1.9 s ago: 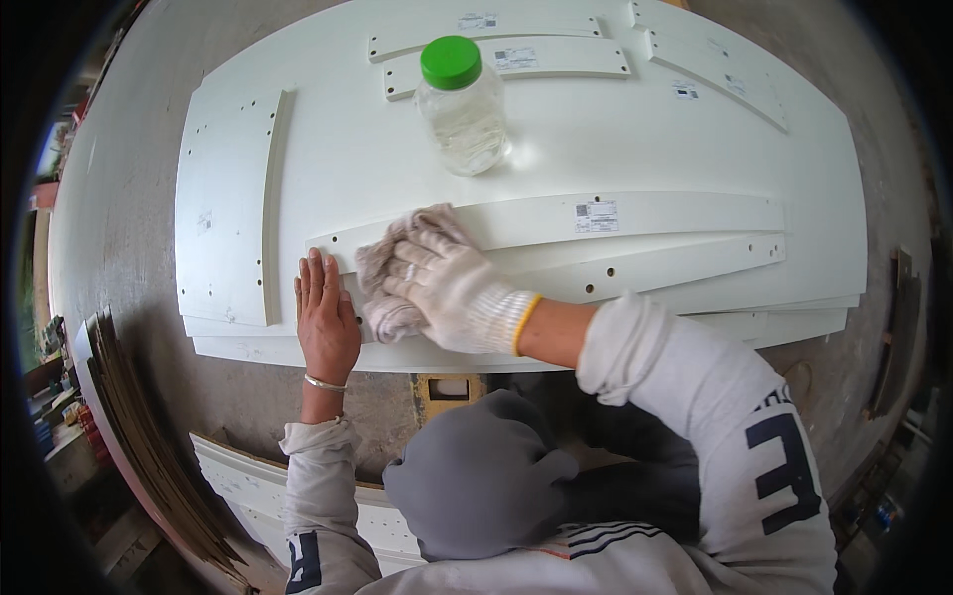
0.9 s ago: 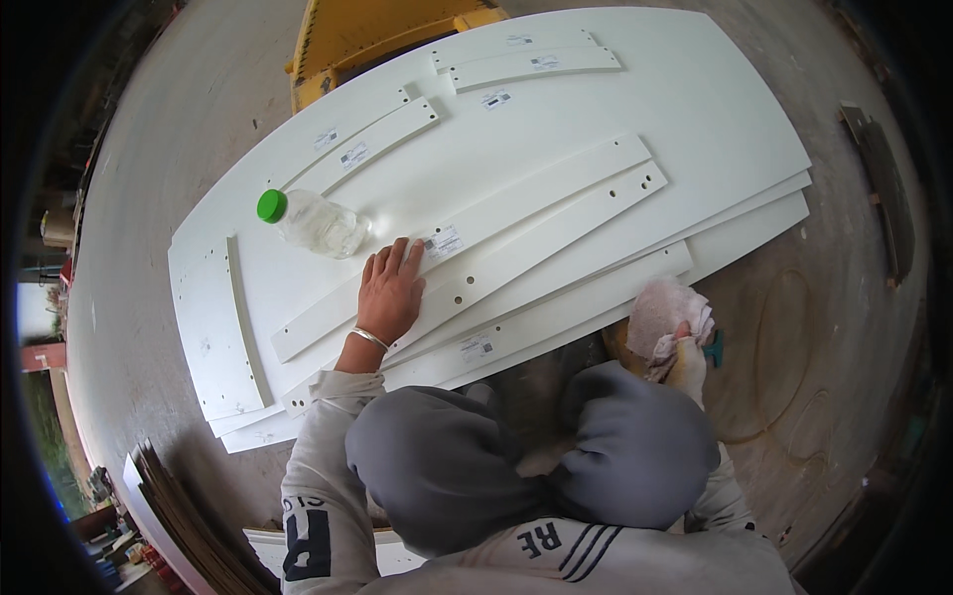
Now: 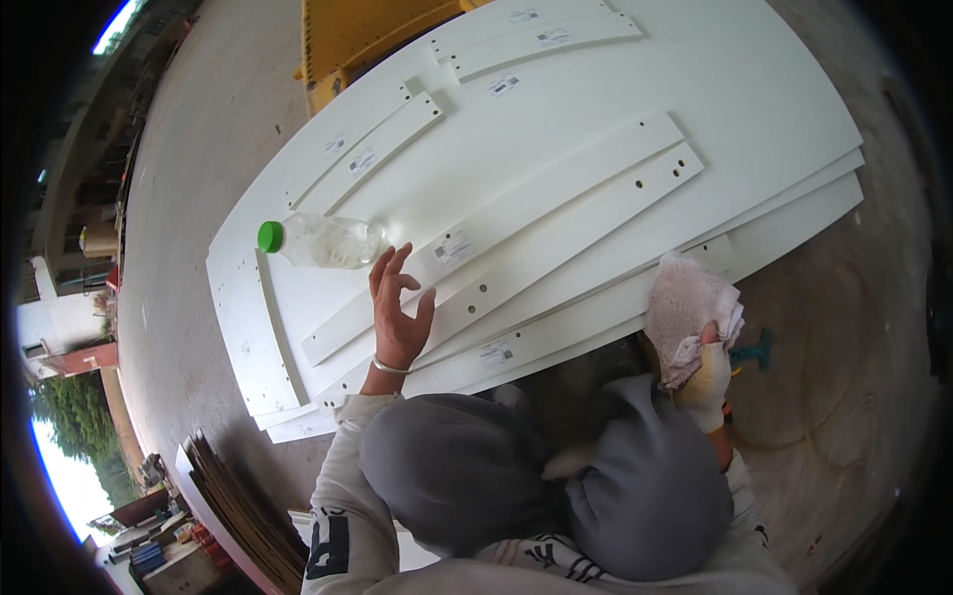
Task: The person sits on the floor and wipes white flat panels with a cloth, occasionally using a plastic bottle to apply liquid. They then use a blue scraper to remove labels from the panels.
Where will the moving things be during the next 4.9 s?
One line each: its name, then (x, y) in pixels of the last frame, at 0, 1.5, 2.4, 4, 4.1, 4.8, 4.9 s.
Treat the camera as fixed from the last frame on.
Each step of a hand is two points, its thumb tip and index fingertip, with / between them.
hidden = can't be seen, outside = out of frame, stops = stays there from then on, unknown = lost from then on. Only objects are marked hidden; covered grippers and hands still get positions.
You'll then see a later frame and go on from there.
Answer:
pinkish-white cloth rag: (689, 309) (679, 323) (674, 319) (606, 219) (611, 217) (659, 182) (590, 179)
clear plastic bottle with green cap: (325, 241) (325, 241) (325, 241) (531, 179) (531, 182) (363, 196) (370, 194)
long narrow white board: (484, 232) (499, 210) (480, 236) stops
left hand: (427, 291)/(416, 289) (417, 291)/(407, 251) (440, 339)/(423, 267) (442, 185)/(477, 160) (441, 205)/(476, 181) (387, 229)/(360, 203) (399, 278)/(366, 243)
right hand: (713, 321)/(703, 333) (702, 333)/(692, 317) (706, 332)/(684, 312) (642, 222)/(623, 232) (650, 223)/(624, 219) (656, 223)/(631, 205) (581, 226)/(585, 190)

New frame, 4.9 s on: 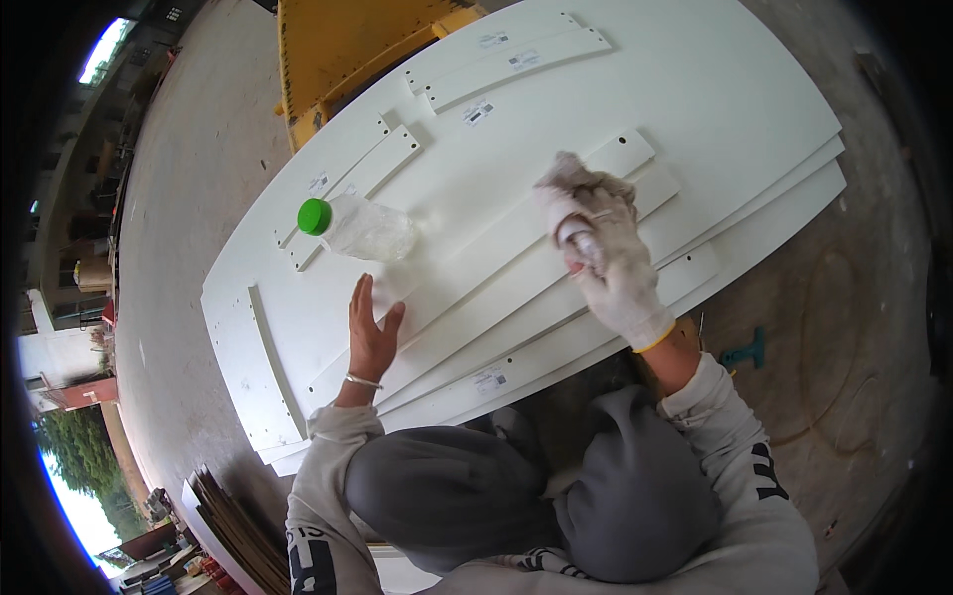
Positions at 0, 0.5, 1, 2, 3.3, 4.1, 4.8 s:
pinkish-white cloth rag: (578, 202) (562, 218) (647, 148) (542, 201) (552, 235) (634, 167) (648, 148)
left hand: (397, 308)/(363, 274) (424, 333)/(390, 301) (424, 341)/(393, 307) (422, 337)/(392, 304) (418, 340)/(389, 305) (422, 337)/(392, 302) (430, 337)/(398, 302)
right hand: (571, 250)/(573, 214) (576, 216)/(576, 200) (617, 177)/(631, 164) (536, 201)/(549, 178) (545, 268)/(543, 238) (623, 184)/(643, 156) (629, 173)/(643, 161)

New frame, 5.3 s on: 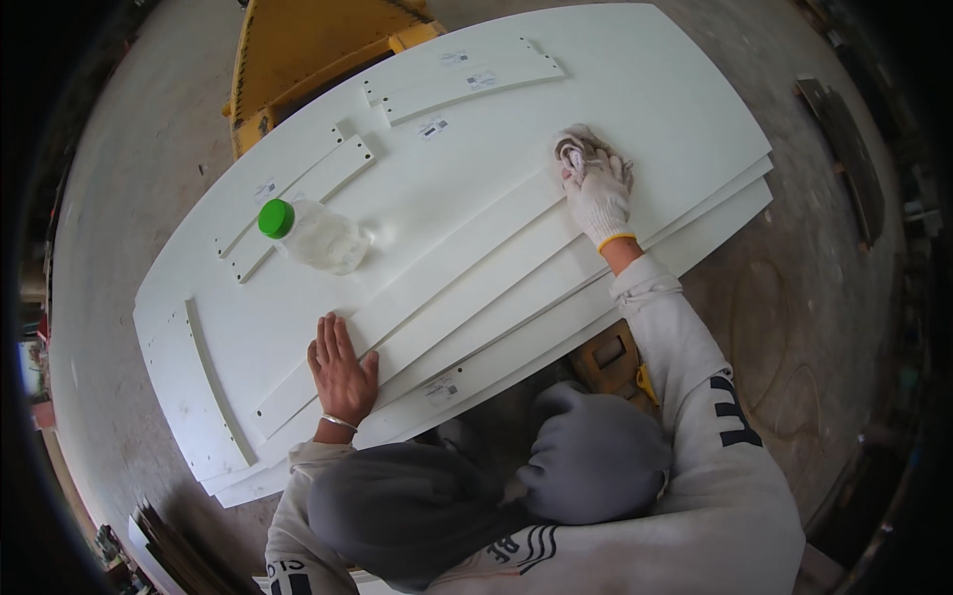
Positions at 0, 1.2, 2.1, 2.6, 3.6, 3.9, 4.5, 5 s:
pinkish-white cloth rag: (584, 155) (529, 222) (405, 339) (357, 307) (322, 367) (305, 373) (285, 416) (292, 425)
left hand: (370, 355)/(337, 319) (362, 359)/(329, 326) (369, 350)/(336, 321) (368, 346)/(342, 324) (498, 265)/(464, 236) (432, 274)/(439, 235) (453, 260)/(452, 223) (456, 260)/(437, 230)
right hand: (567, 170)/(584, 164) (528, 255)/(523, 216) (433, 362)/(403, 342) (387, 338)/(354, 309) (353, 389)/(317, 374) (338, 392)/(303, 378) (308, 431)/(281, 419) (325, 439)/(298, 435)

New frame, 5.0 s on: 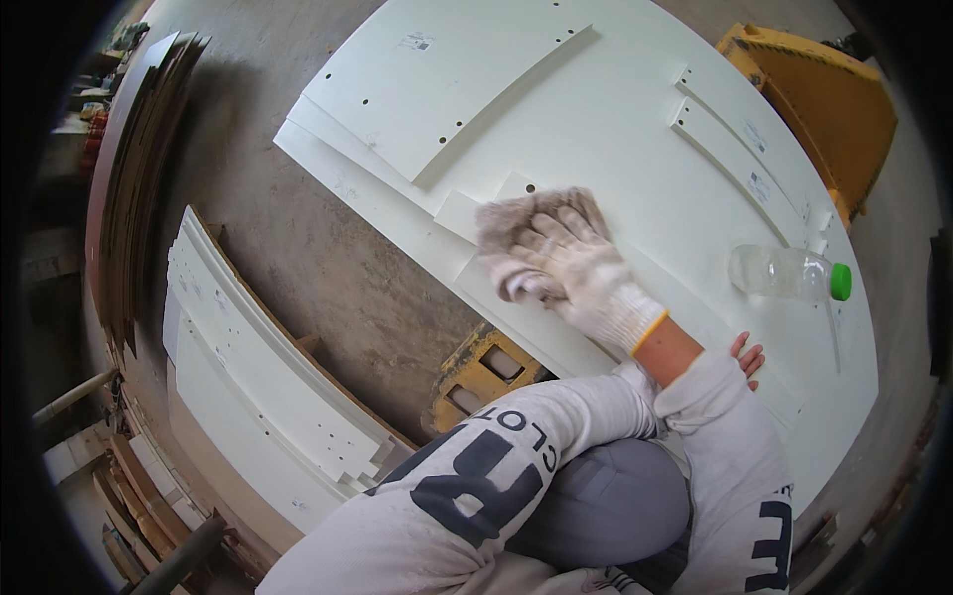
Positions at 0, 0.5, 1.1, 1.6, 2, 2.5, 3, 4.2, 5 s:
pinkish-white cloth rag: (533, 238) (523, 229) (441, 214) (503, 250) (484, 198) (486, 175) (540, 180) (631, 303) (570, 234)
left hand: (736, 364)/(745, 330) (729, 347)/(745, 327) (730, 358)/(749, 344) (730, 353)/(754, 336) (738, 374)/(758, 352) (734, 372)/(748, 348) (728, 363)/(746, 343) (489, 211)/(496, 188) (522, 182)/(559, 166)
right hand: (540, 293)/(522, 248) (518, 288)/(504, 238) (443, 264)/(427, 220) (512, 298)/(486, 268) (482, 245)/(469, 199) (472, 224)/(463, 178) (523, 222)/(523, 175) (622, 355)/(620, 305) (565, 279)/(556, 235)

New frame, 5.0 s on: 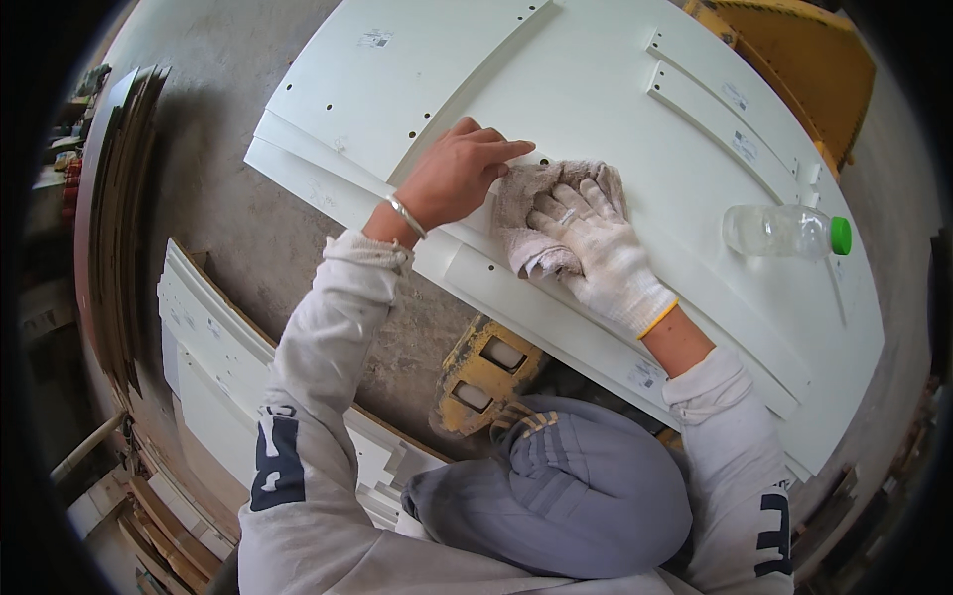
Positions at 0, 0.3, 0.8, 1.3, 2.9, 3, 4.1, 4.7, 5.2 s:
pinkish-white cloth rag: (551, 214) (587, 242) (566, 228) (644, 283) (707, 291) (711, 310) (634, 299) (653, 303) (613, 309)
left hand: (494, 167)/(530, 146) (528, 157)/(522, 155) (522, 157)/(517, 155) (510, 152)/(504, 150) (480, 152)/(483, 127) (472, 157)/(475, 129) (442, 166)/(451, 122) (454, 166)/(458, 124) (463, 166)/(464, 121)
right hand: (552, 262)/(537, 217) (583, 294)/(572, 245) (540, 270)/(543, 219) (635, 330)/(639, 280) (679, 320)/(694, 276) (684, 342)/(700, 299) (596, 329)/(611, 279) (618, 348)/(633, 298) (592, 349)/(596, 301)

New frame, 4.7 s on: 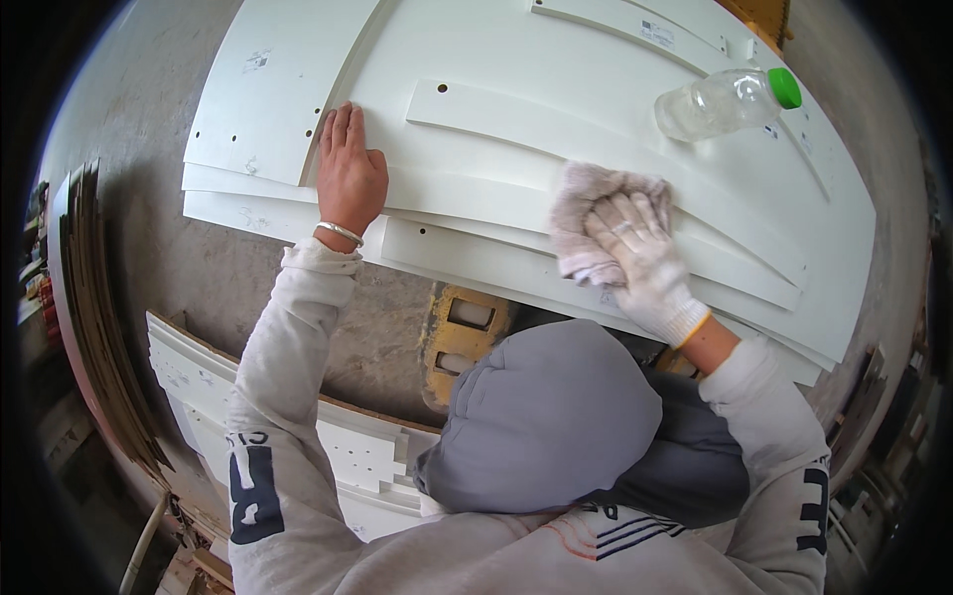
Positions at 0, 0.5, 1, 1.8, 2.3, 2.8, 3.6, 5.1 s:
pinkish-white cloth rag: (603, 217) (562, 235) (655, 265) (729, 281) (738, 275) (675, 253) (762, 374) (910, 251)
long narrow white board: (628, 164) (628, 164) (628, 164) (628, 164) (628, 164) (628, 164) (628, 164) (230, 434)
long narrow white board: (566, 213) (566, 213) (566, 213) (566, 213) (566, 213) (566, 213) (593, 226) (294, 273)
left hand: (364, 146)/(356, 106) (373, 144)/(361, 102) (361, 148)/(356, 104) (337, 148)/(340, 104) (330, 150)/(331, 107) (327, 145)/(328, 104) (617, 275)/(645, 228) (232, 457)/(213, 405)
right hand: (580, 273)/(580, 217) (553, 282)/(541, 231) (640, 301)/(629, 258) (705, 312)/(714, 270) (715, 295)/(726, 259) (665, 289)/(668, 247) (769, 396)/(748, 399) (927, 294)/(927, 262)

